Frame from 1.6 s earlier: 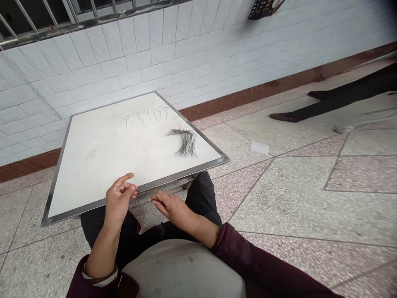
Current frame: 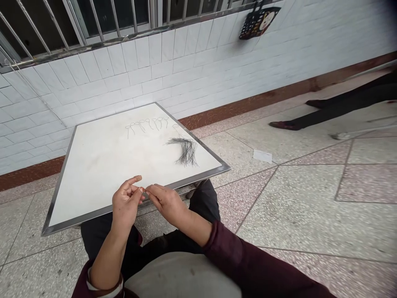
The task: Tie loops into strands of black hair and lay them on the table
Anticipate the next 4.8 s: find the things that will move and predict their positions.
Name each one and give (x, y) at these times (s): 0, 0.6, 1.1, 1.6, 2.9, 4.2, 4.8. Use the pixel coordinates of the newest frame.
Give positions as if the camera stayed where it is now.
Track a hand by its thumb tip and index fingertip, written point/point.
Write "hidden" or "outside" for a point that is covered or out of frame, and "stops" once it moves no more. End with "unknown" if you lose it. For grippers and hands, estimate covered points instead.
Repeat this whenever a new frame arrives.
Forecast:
thin black hair strand: (145, 191) (141, 193) (141, 193) (141, 192) (152, 171) hidden hidden
left hand: (143, 186)/(140, 177) (135, 184)/(130, 176) (131, 183)/(126, 175) (130, 183)/(125, 176) (131, 174)/(130, 169) (127, 182)/(128, 180) (129, 184)/(130, 182)
right hand: (149, 193)/(147, 196) (151, 203)/(149, 203) (154, 201)/(150, 202) (156, 201)/(150, 200) (160, 183)/(161, 186) (166, 149)/(164, 149) (122, 145)/(125, 138)

